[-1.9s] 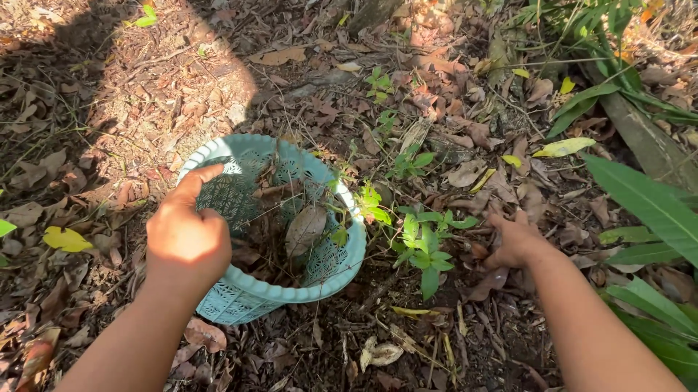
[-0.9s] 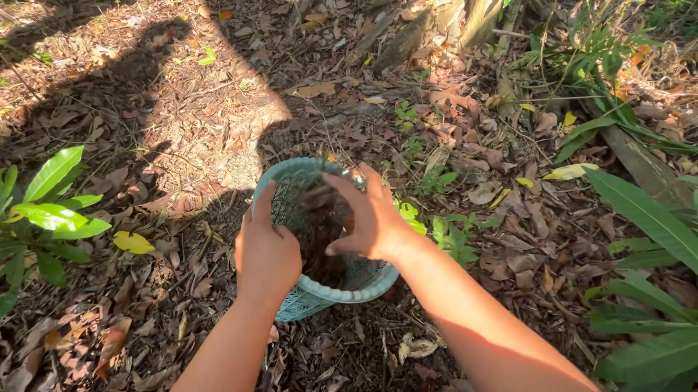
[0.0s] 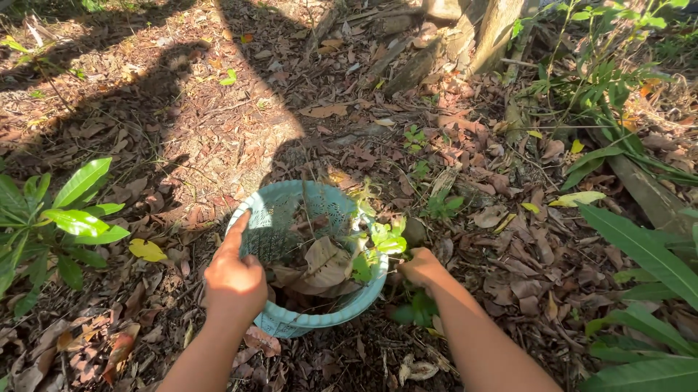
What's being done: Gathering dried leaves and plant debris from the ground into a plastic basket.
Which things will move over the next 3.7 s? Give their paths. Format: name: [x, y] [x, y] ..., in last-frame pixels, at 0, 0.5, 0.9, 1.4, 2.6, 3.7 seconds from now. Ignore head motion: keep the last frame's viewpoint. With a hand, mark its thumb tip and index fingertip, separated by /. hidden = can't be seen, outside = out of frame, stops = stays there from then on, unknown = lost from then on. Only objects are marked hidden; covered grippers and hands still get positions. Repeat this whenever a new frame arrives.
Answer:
light blue plastic basket: [308, 257] [303, 248] [324, 246] [346, 214] [313, 215] [254, 215]
handful of dried brown leaves: [320, 267] [319, 258] [338, 249] [353, 230] [328, 228] [303, 237]
green leafy vine: [414, 294] [485, 294] [581, 313] [438, 300] [429, 244] [373, 235]
left hand: [244, 261]/[244, 211] [245, 260]/[238, 212] [271, 238]/[262, 195] [300, 201]/[301, 156] [270, 220]/[260, 180] [192, 141]/[202, 140]
right hand: [396, 261]/[415, 246] [476, 268]/[468, 287] [582, 313]/[578, 338] [515, 373]/[523, 377] [441, 264]/[432, 267] [380, 297]/[366, 276]

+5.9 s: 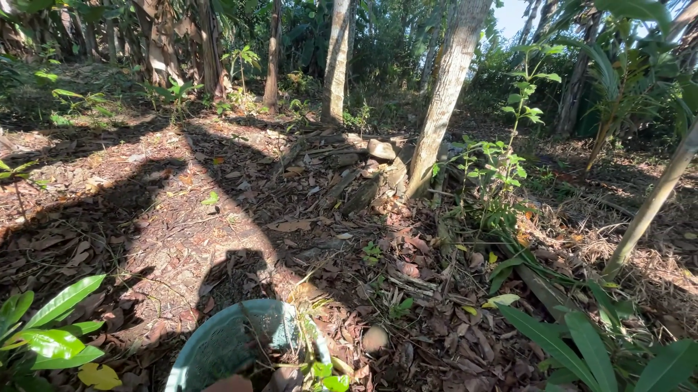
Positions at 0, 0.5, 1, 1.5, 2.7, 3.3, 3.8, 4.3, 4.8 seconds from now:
light blue plastic basket: [251, 354] [251, 354] [251, 354] [238, 369] [293, 350] [299, 349] [303, 350] [313, 355] [316, 366]
handful of gray-brown dead leaves: hidden hidden hidden hidden outside outside outside [447, 378] [349, 337]
left hand: [241, 373]/[231, 379] [277, 390]/[282, 362] [260, 382]/[264, 353] [161, 389]/[134, 340] [199, 362]/[197, 324] [201, 359]/[200, 322] [207, 359]/[205, 319] [221, 364]/[220, 321] [228, 363]/[224, 320]

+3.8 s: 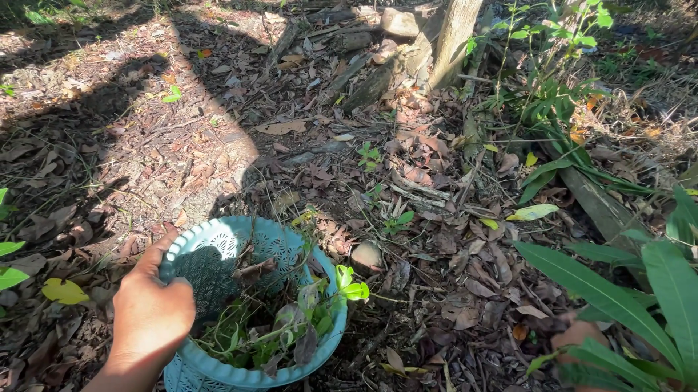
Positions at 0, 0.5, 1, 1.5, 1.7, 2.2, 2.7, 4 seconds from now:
light blue plastic basket: [251, 305] [265, 312] [271, 316] [278, 315] [271, 315] [268, 315] [273, 316] [277, 322]
green leafy vine: [251, 332] [268, 340] [273, 340] [266, 348] [259, 348] [255, 341] [262, 338] [278, 342]
handful of gray-brown dead leaves: [556, 332] [479, 291] [355, 259] [317, 330] [313, 330] [313, 328] [312, 329] [313, 322]
small clump of dried leaves: hidden hidden hidden [465, 306] [465, 306] [486, 294] [319, 276] [296, 294]
left hand: [175, 284]/[172, 237] [191, 290]/[188, 239] [201, 290]/[193, 238] [207, 291]/[204, 238] [198, 296]/[197, 242] [194, 297]/[193, 242] [206, 288]/[199, 235] [215, 286]/[209, 229]
right hand: [547, 329]/[555, 315] [496, 321]/[477, 306] [351, 258]/[345, 246] [451, 278]/[445, 257] [462, 344]/[452, 295] [502, 300]/[501, 287] [350, 291]/[336, 244] [378, 283]/[380, 259]

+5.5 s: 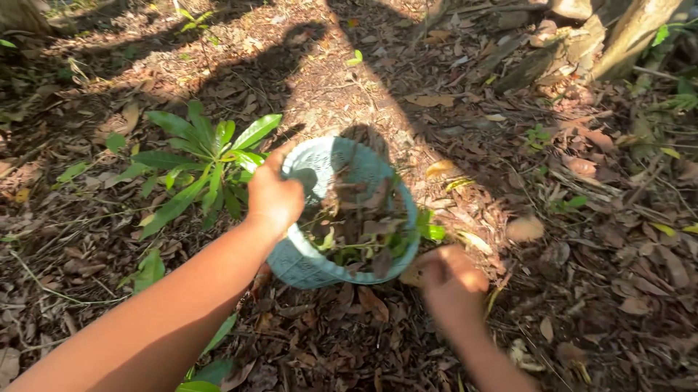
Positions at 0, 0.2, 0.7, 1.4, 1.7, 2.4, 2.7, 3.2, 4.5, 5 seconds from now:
light blue plastic basket: [340, 212] [306, 216] [277, 214] [265, 240] [287, 239] [357, 255] [378, 245] [359, 242] [372, 240] [362, 247]
green leafy vine: [347, 236] [315, 240] [281, 243] [271, 267] [299, 267] [371, 288] [382, 280] [368, 271] [381, 281] [381, 281]
handful of dark leaf litter: [371, 307] [371, 307] [362, 293] [372, 291] [410, 297] [411, 206] [377, 236] [359, 246] [355, 258] [355, 258]
left hand: [290, 184]/[292, 146] [250, 192]/[250, 151] [208, 193]/[211, 153] [210, 211]/[215, 172] [234, 208]/[239, 170] [306, 218]/[308, 176] [313, 216]/[313, 172] [309, 225]/[278, 186] [329, 172]/[347, 138] [340, 214]/[344, 209]
right hand: [433, 264]/[425, 263] outside/[288, 373] [383, 320]/[368, 300] [359, 316]/[363, 288] [419, 304]/[409, 298] [407, 184]/[401, 158] [406, 212]/[413, 183] [474, 214]/[477, 235] [412, 258]/[401, 245] [414, 256]/[417, 211]

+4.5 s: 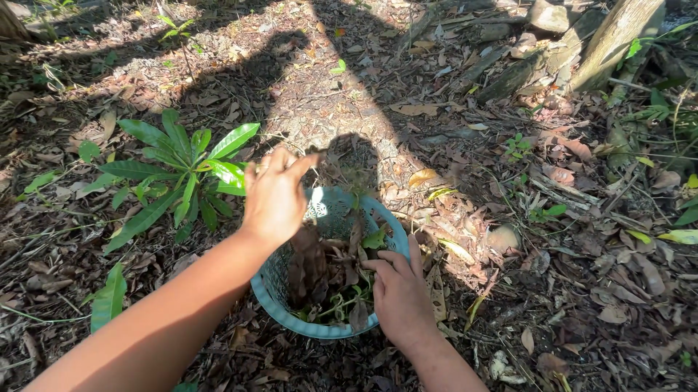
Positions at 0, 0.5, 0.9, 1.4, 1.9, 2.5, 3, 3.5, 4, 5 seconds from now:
light blue plastic basket: [332, 262] [318, 272] [320, 274] [321, 269] [330, 269] [320, 274] [320, 274] [320, 274] [320, 274] [277, 254]
large tan leaf with holes: [436, 294] [436, 294] [436, 294] [436, 294] [436, 294] [436, 294] [436, 294] [436, 294] [436, 294] [414, 175]
left hand: [291, 192]/[309, 157] [306, 234]/[310, 228] [341, 271]/[340, 269] [340, 252]/[343, 251] [372, 306]/[361, 288] [308, 199]/[309, 192] [282, 184]/[279, 182] [326, 221]/[283, 136] [303, 230]/[269, 149] [233, 231]/[229, 203]
right hand: [378, 278]/[368, 264] [379, 275]/[381, 230] [394, 273]/[403, 236] [392, 276]/[397, 228] [394, 262]/[400, 227] [488, 199]/[474, 189] [402, 216]/[411, 221] [411, 195]/[411, 159] [422, 229]/[426, 220] [399, 227]/[396, 216]

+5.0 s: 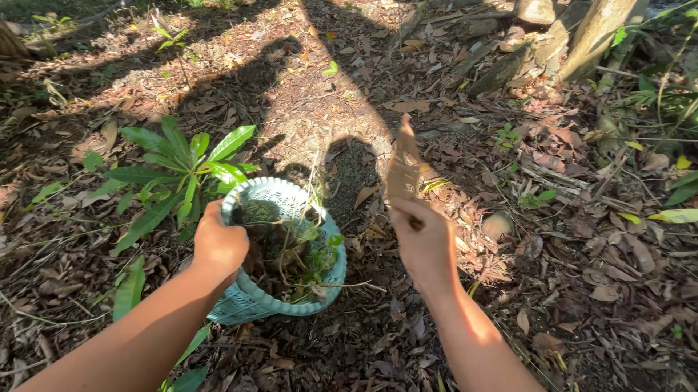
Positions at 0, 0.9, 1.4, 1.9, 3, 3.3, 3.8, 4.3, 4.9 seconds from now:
light blue plastic basket: [278, 250] [299, 243] [303, 238] [307, 240] [297, 251] [295, 251] [281, 250] [273, 248] [261, 254]
large tan leaf with holes: [404, 169] [276, 255] [273, 250] [275, 252] [269, 261] [269, 264] [245, 262] [236, 264] [222, 271]
dried stalk with withered leaves: hidden [431, 231] [434, 223] [424, 215] [437, 153] [305, 198] [274, 209] [263, 209] [248, 214]
left hand: [236, 231]/[231, 205] [255, 223]/[251, 181] [250, 225]/[249, 185] [251, 227]/[249, 187] [247, 231]/[246, 190] [245, 234]/[244, 191] [219, 237]/[220, 194] [205, 238]/[206, 194] [191, 252]/[187, 207]
right hand: [392, 219]/[389, 209] [435, 257]/[436, 247] [450, 235]/[440, 242] [438, 235]/[434, 229] [431, 190]/[411, 211] [303, 240]/[295, 236] [405, 218]/[397, 208] [393, 284]/[364, 239] [361, 285]/[336, 251]

